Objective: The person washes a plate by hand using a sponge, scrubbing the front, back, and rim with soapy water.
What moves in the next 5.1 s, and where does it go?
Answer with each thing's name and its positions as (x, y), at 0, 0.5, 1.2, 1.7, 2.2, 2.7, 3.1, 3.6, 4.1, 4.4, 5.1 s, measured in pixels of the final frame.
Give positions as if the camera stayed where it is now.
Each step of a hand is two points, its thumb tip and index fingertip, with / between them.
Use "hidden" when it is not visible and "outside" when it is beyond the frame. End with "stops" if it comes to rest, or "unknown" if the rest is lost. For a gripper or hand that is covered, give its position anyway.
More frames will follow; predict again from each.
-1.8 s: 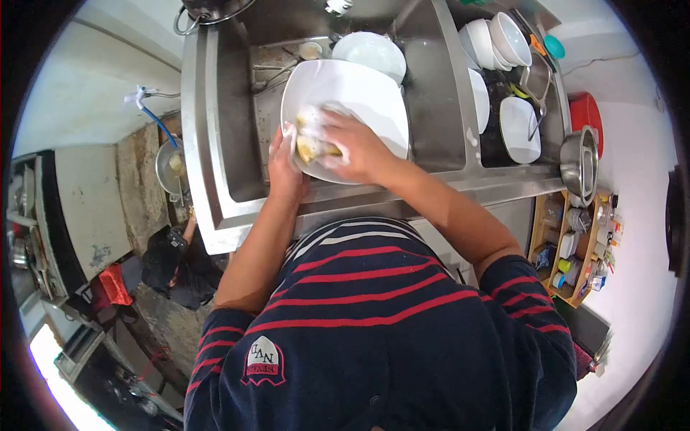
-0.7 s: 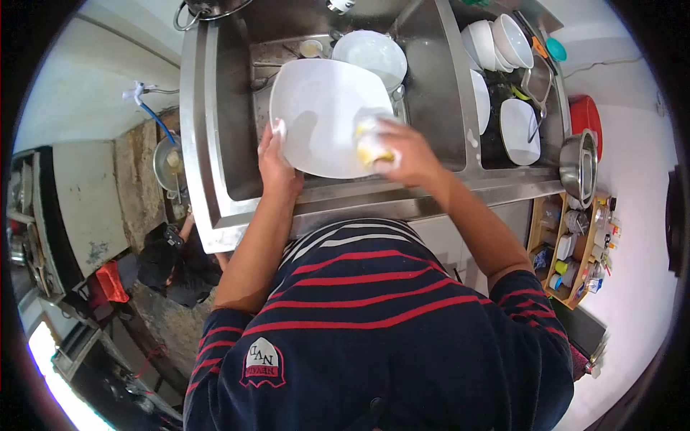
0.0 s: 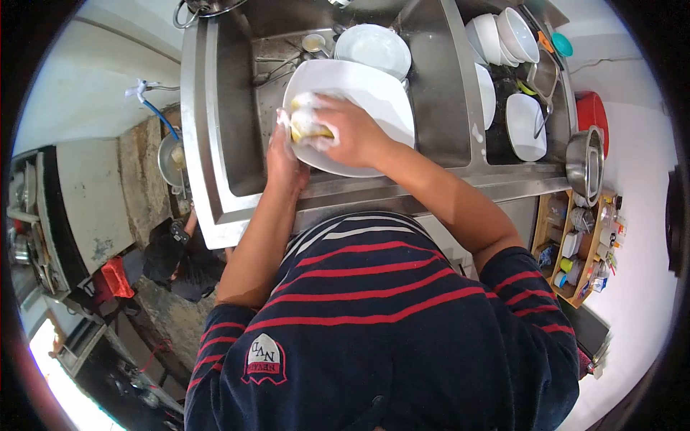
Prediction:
yellow soapy sponge: (308, 122) (373, 163) (412, 32) (329, 38) (356, 57) (356, 67) (380, 49) (328, 133) (366, 47) (301, 99) (393, 99)
white square plate: (349, 116) (350, 125) (371, 105) (356, 114) (351, 106) (352, 104) (338, 98) (323, 95) (359, 111) (350, 109) (345, 106)
left hand: (280, 113)/(300, 105) (287, 108)/(307, 105) (331, 131)/(333, 117) (334, 132)/(334, 118) (329, 128)/(329, 112) (331, 134)/(331, 118) (315, 129)/(314, 112) (285, 122)/(283, 107) (335, 134)/(336, 119) (307, 128)/(313, 109) (295, 117)/(303, 107)
right hand: (316, 140)/(307, 115) (391, 182)/(375, 154) (399, 46)/(408, 20) (315, 67)/(316, 41) (352, 73)/(357, 45) (352, 80)/(359, 50) (376, 55)/(384, 37) (331, 159)/(320, 129) (361, 56)/(371, 38) (308, 121)/(297, 92) (387, 120)/(389, 92)

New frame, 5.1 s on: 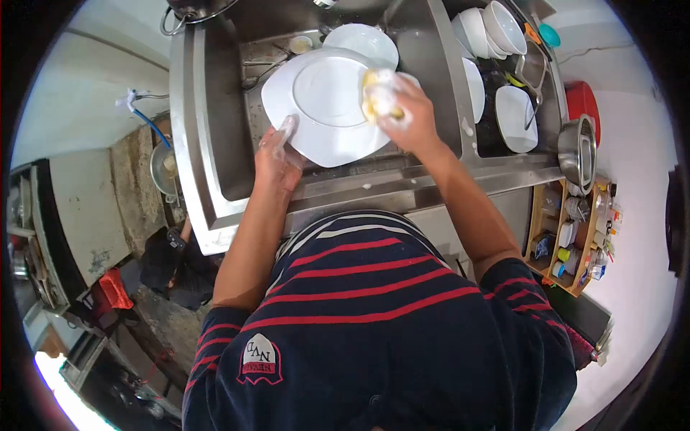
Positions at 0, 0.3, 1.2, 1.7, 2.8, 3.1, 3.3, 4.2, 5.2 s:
yellow soapy sponge: (381, 96) (342, 73) (325, 120) (392, 71) (355, 33) (374, 92) (354, 100) (357, 29) (403, 85)
white square plate: (333, 106) (325, 103) (309, 91) (322, 93) (335, 104) (310, 97) (299, 99) (325, 96) (307, 112)
left hand: (284, 119)/(291, 109) (303, 125)/(304, 110) (291, 128)/(290, 107) (288, 128)/(289, 108) (318, 138)/(319, 120) (288, 128)/(289, 108) (280, 124)/(278, 106) (302, 133)/(308, 111) (292, 144)/(300, 137)
right hand: (375, 117)/(377, 90) (344, 89)/(347, 66) (330, 134)/(334, 109) (386, 80)/(394, 63) (350, 43)/(354, 23) (370, 97)/(377, 81) (352, 113)/(353, 90) (349, 36)/(357, 20) (404, 83)/(405, 73)

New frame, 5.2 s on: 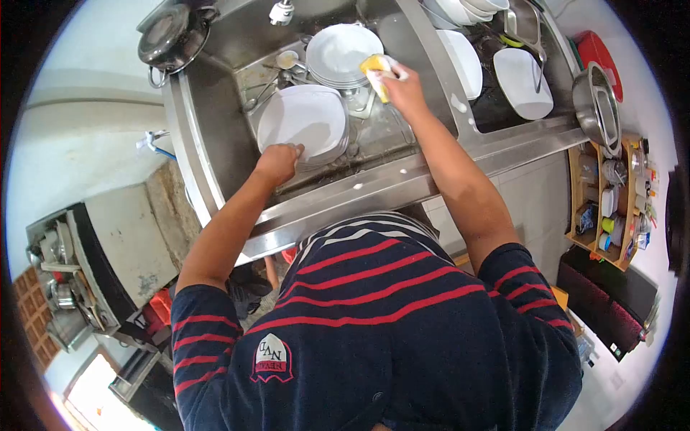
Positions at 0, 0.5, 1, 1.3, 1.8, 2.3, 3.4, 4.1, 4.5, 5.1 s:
yellow soapy sponge: (378, 75) (372, 77) (517, 70) (545, 93) (542, 88) (544, 92) (547, 97) (545, 97) (544, 87) (374, 27)
white square plate: (302, 123) (301, 127) (278, 125) stops
white square plate: (523, 83) (523, 83) (523, 83) (523, 83) (523, 83) (524, 82) (534, 76) (527, 77) (517, 68) (402, 87)
left hand: (290, 157)/(297, 149) (288, 147)/(292, 134) (485, 65)/(482, 60) (492, 67)/(482, 62) (485, 70)/(479, 64) (484, 70)/(476, 70) (501, 56)/(492, 56) (500, 52)/(495, 51) (477, 39)/(469, 41) (317, 77)/(332, 71)
right hand: (378, 74)/(379, 62) (374, 75)/(373, 68) (530, 68)/(518, 56) (555, 94)/(546, 84) (552, 87)/(543, 79) (556, 92)/(546, 83) (556, 95)/(547, 88) (559, 97)/(546, 86) (545, 90)/(546, 76) (371, 49)/(368, 26)

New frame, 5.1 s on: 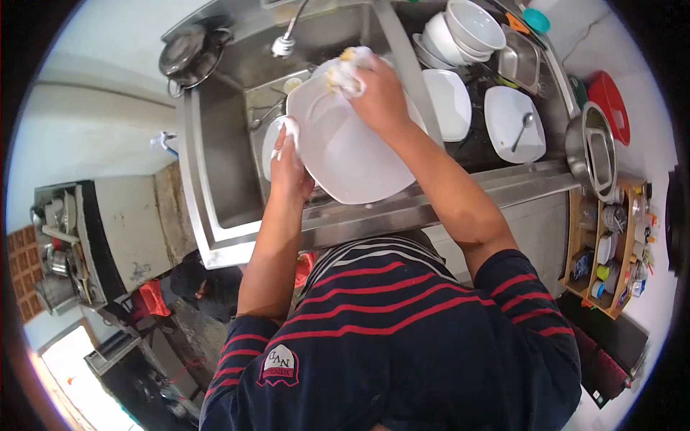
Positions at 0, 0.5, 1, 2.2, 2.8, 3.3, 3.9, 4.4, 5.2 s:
yellow soapy sponge: (349, 72) (298, 97) (308, 102) (283, 117) (220, 154) (225, 107) (294, 81) (213, 159) (222, 108)
white square plate: (356, 134) (274, 161) (292, 147) (224, 147) (216, 127) (250, 135) (237, 150) (237, 146) (262, 154)
left hand: (291, 119)/(309, 112) (240, 150)/(250, 140) (263, 140)/(268, 130) (206, 156)/(217, 143) (191, 140)/(210, 123) (217, 136)/(236, 122) (204, 143)/(225, 129) (202, 143)/(223, 128) (227, 145)/(240, 130)
right hand: (345, 93)/(343, 71) (294, 114)/(290, 91) (299, 114)/(303, 87) (290, 130)/(278, 107) (232, 174)/(213, 153) (232, 122)/(222, 96) (291, 99)/(288, 72) (226, 175)/(206, 159) (228, 126)/(212, 104)

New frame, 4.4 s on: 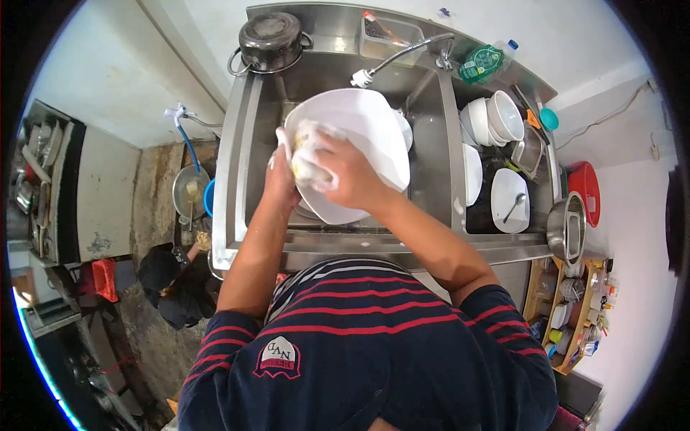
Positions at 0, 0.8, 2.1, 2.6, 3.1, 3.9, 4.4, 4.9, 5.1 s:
yellow soapy sponge: (310, 155) (333, 112) (371, 112) (392, 109) (346, 200) (406, 171) (440, 155) (376, 210) (395, 162)
white square plate: (347, 154) (368, 172) (362, 180) (356, 167) (330, 109) (353, 175) (375, 170) (393, 171) (394, 171)
left hand: (286, 133)/(307, 130) (318, 148)/(326, 139) (327, 162)/(335, 146) (310, 156)/(315, 139) (292, 138)/(270, 131) (310, 199)/(304, 184) (349, 182)/(304, 171) (352, 177)/(366, 172) (355, 179)/(361, 162)
right hand: (315, 176)/(306, 152) (328, 131)/(328, 104) (363, 124)/(371, 101) (383, 121)/(389, 95) (346, 186)/(346, 183) (407, 152)/(376, 151) (420, 176)/(421, 160) (374, 229)/(380, 192) (382, 178)/(393, 149)

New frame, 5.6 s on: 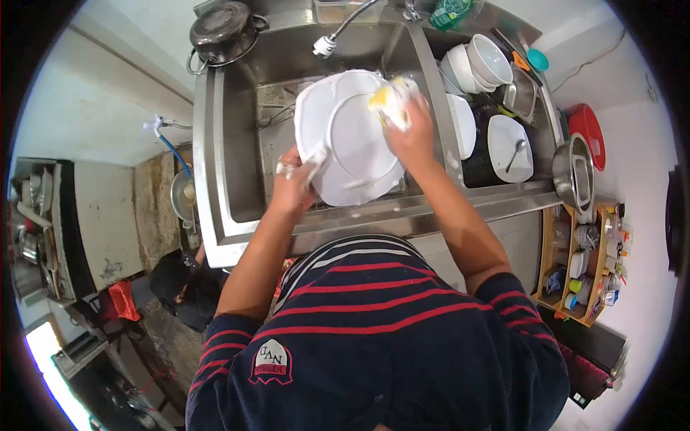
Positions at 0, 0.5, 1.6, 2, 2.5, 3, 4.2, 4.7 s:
yellow soapy sponge: (392, 102) (354, 80) (343, 157) (400, 98) (326, 78) (376, 72) (330, 136) (360, 100)
white square plate: (351, 138) (347, 147) (322, 111) (325, 111) (335, 124) (330, 123) (296, 113) (311, 116)
left hand: (323, 155)/(326, 139) (328, 166)/(332, 153) (273, 134)/(273, 120) (287, 144)/(287, 127) (317, 157)/(322, 145) (302, 148)/(302, 135) (267, 147)/(261, 134) (283, 147)/(278, 132)
right hand: (384, 118)/(391, 91) (346, 93)/(355, 64) (345, 177)/(339, 153) (395, 103)/(406, 85) (325, 108)/(329, 73) (370, 82)/(375, 61) (324, 159)/(327, 125) (355, 116)/(361, 87)

